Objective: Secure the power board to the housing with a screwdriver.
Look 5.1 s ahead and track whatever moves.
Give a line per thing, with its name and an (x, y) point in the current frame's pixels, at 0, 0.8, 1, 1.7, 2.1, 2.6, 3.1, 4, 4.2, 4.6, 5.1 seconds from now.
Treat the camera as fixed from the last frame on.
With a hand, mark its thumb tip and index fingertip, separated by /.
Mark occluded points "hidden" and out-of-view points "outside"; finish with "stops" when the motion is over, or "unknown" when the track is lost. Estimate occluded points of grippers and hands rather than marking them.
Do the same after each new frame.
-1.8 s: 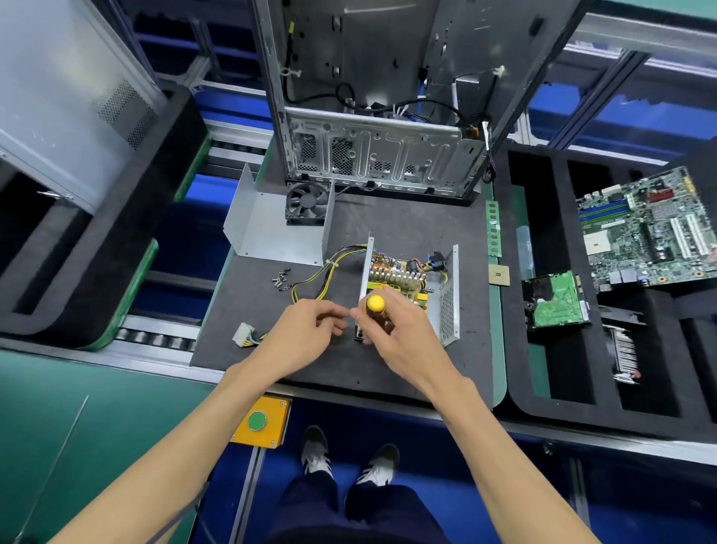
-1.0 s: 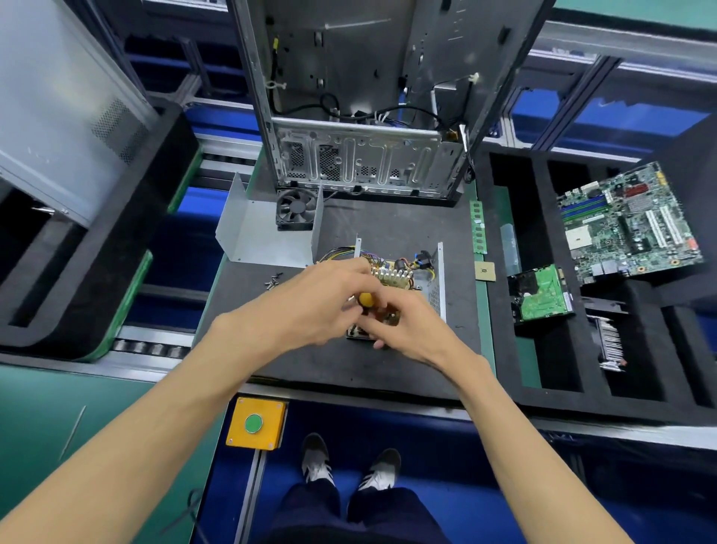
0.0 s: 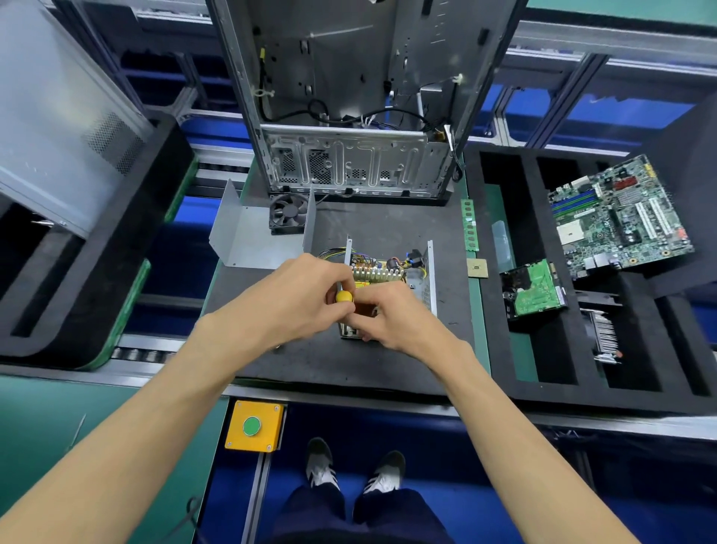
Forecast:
yellow and black screwdriver: (345, 299) (339, 308) (339, 306) (339, 304) (344, 313) (349, 315) (342, 309) (341, 303) (346, 299) (340, 294) (339, 256)
left hand: (353, 301)/(353, 296) (323, 311)/(356, 317) (337, 309)/(353, 302) (354, 304)/(330, 296) (360, 323)/(338, 307) (365, 320)/(355, 306) (361, 314)/(339, 300) (359, 307)/(346, 299) (364, 301)/(342, 293) (356, 308)/(347, 292) (248, 294)/(254, 292)
right hand: (337, 311)/(345, 319) (338, 319)/(341, 322) (339, 317)/(338, 310) (362, 306)/(337, 296) (344, 326)/(335, 317) (346, 326)/(347, 326) (339, 321)/(331, 322) (347, 319)/(340, 312) (348, 315)/(336, 308) (338, 306)/(336, 312) (356, 245)/(339, 250)

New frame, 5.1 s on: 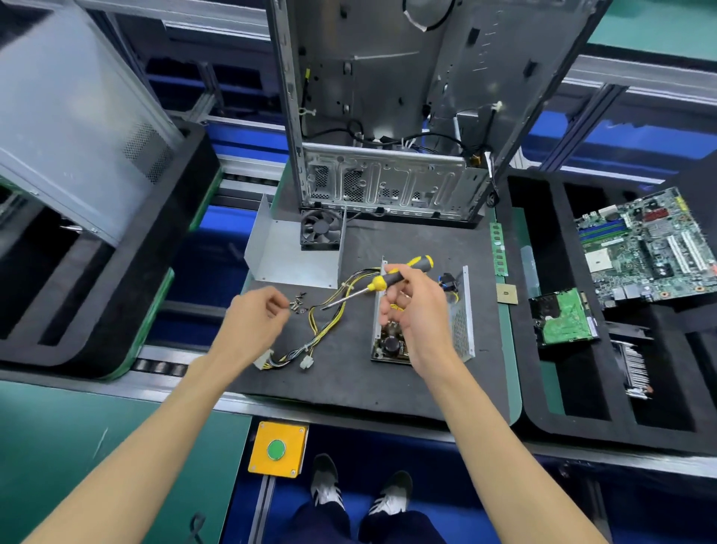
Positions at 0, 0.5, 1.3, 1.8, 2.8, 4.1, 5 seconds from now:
yellow and black screwdriver: (381, 282) (385, 286) (454, 278) (501, 270) (472, 270) (473, 246) (481, 231)
small dark screw: hidden hidden (395, 274) (436, 263) hidden hidden (442, 254)
left hand: (281, 313)/(288, 312) (295, 314)/(297, 313) (387, 278)/(394, 275) (428, 266)/(432, 261) (415, 295)/(427, 290) (391, 278)/(384, 250) (424, 276)/(425, 258)
right hand: (397, 271)/(381, 275) (398, 273)/(383, 276) (477, 270)/(460, 269) (526, 267)/(508, 264) (468, 264)/(467, 271) (480, 235)/(468, 242) (491, 221)/(481, 221)

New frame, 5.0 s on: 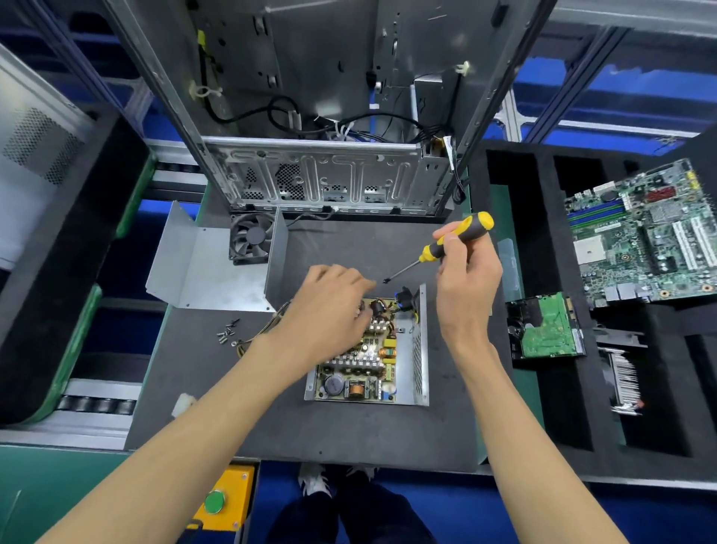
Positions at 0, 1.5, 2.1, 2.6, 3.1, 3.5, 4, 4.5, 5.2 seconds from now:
yellow and black screwdriver: (435, 250) (455, 230) (415, 256) (412, 264) (404, 274) (399, 265) (405, 260) stops
small dark screw: (387, 280) (405, 255) (394, 295) (392, 299) hidden hidden hidden hidden hidden
left hand: (372, 300)/(377, 275) (386, 324)/(418, 298) (393, 368)/(393, 375) (392, 369)/(393, 373) (380, 329)/(391, 332) (421, 264)/(413, 267) (408, 266)/(423, 258) (413, 257)/(409, 252) (414, 260)/(410, 254)
right hand: (448, 236)/(435, 237) (468, 217)/(456, 214) (413, 246)/(414, 262) (412, 255)/(412, 268) (375, 273)/(423, 276) (392, 280)/(406, 270) (402, 277)/(400, 270) (393, 274)/(401, 277) (399, 274)/(413, 281)

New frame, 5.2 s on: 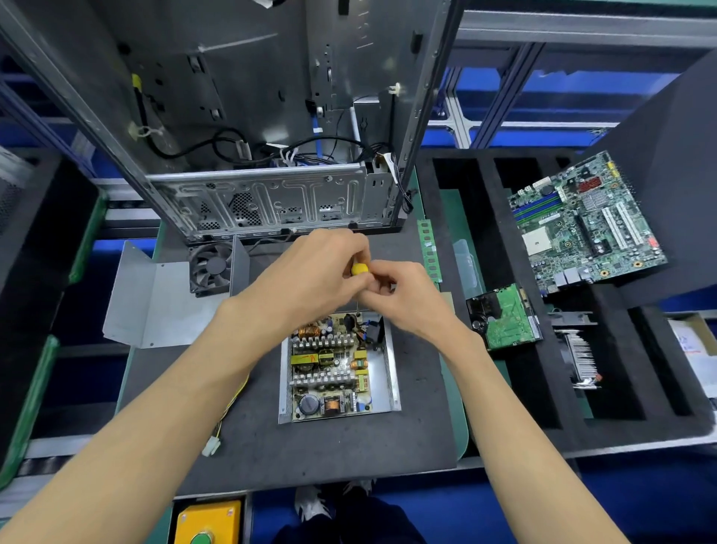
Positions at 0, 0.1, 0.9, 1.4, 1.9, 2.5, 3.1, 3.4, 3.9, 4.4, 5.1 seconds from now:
yellow and black screwdriver: (360, 271) (362, 273) (360, 273) (365, 273) (361, 272) (386, 258) (382, 266) (380, 270) (374, 269) (351, 265) (261, 291)
left hand: (369, 274)/(365, 269) (371, 280)/(378, 271) (367, 275)/(369, 276) (376, 281)/(380, 268) (378, 274)/(364, 270) (296, 263)/(307, 254) (262, 320)/(274, 309) (266, 308)/(286, 306) (273, 318)/(284, 315) (215, 342)/(242, 334) (194, 373)/(197, 370)
right hand: (358, 288)/(370, 294) (360, 288)/(364, 291) (352, 292)/(361, 299) (361, 291)/(358, 300) (361, 291)/(382, 300) (392, 234)/(377, 252) (405, 245)/(381, 255) (402, 247)/(378, 259) (396, 245)/(372, 261) (377, 234)/(348, 254) (282, 255)/(248, 281)

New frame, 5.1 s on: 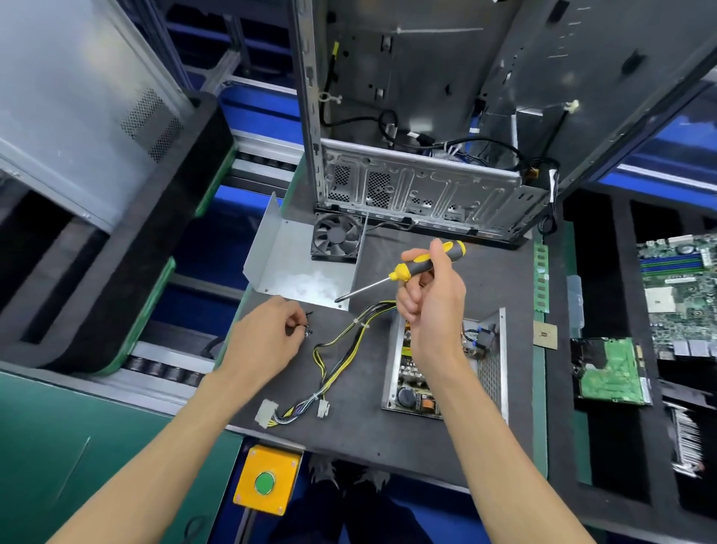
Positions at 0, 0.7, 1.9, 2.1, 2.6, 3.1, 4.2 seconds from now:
yellow and black screwdriver: (403, 271) (403, 272) (410, 270) (426, 268) (463, 270) (487, 273) (521, 272)
small dark screw: hidden hidden (344, 296) (355, 290) (388, 281) (415, 278) (451, 275)
left hand: (299, 327)/(304, 325) (290, 312)/(297, 310) (335, 296)/(348, 298) (343, 294)/(360, 295) (377, 285)/(392, 288) (403, 279)/(418, 284) (389, 297)/(401, 280)
right hand: (429, 242)/(399, 259) (433, 245)/(402, 259) (438, 240)/(407, 257) (459, 239)/(426, 254) (500, 246)/(468, 257) (525, 255)/(492, 264) (559, 258)/(531, 263)

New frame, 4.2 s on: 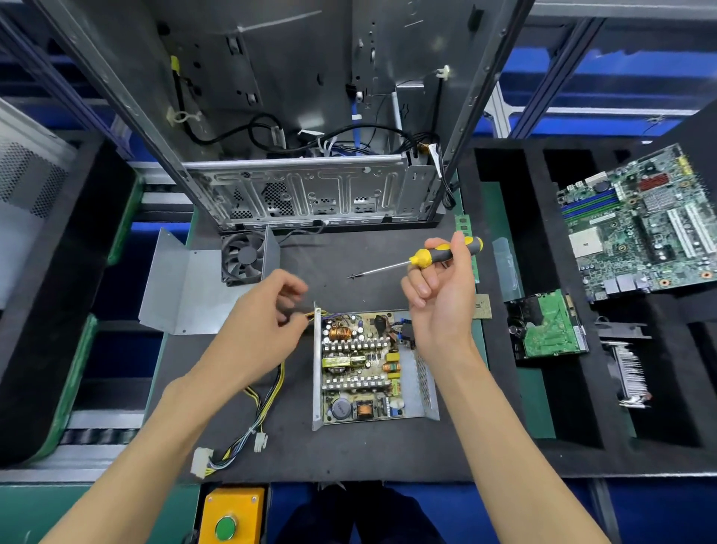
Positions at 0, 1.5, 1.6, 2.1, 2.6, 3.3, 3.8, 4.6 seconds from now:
yellow and black screwdriver: (420, 258) (419, 268) (421, 268) (421, 269) (427, 271) (429, 272) (445, 268) (413, 265)
power board in metal housing with cables: (371, 366) (371, 362) (370, 362) (389, 391) (390, 385) (389, 384) stops
small dark screw: (353, 277) (361, 305) (362, 306) (359, 311) (367, 310) (367, 309) (377, 289) (355, 301)
left hand: (299, 314)/(307, 294) (336, 299)/(327, 302) (335, 294)/(322, 296) (338, 338)/(322, 340) (328, 323)/(330, 322) (320, 300)/(327, 319) (339, 303)/(352, 293) (350, 352)/(340, 333)
right hand: (455, 235)/(425, 248) (446, 235)/(418, 254) (445, 234)/(418, 254) (447, 234)/(422, 256) (455, 238)/(429, 257) (453, 237)/(428, 258) (476, 241)/(449, 258) (438, 234)/(411, 256)

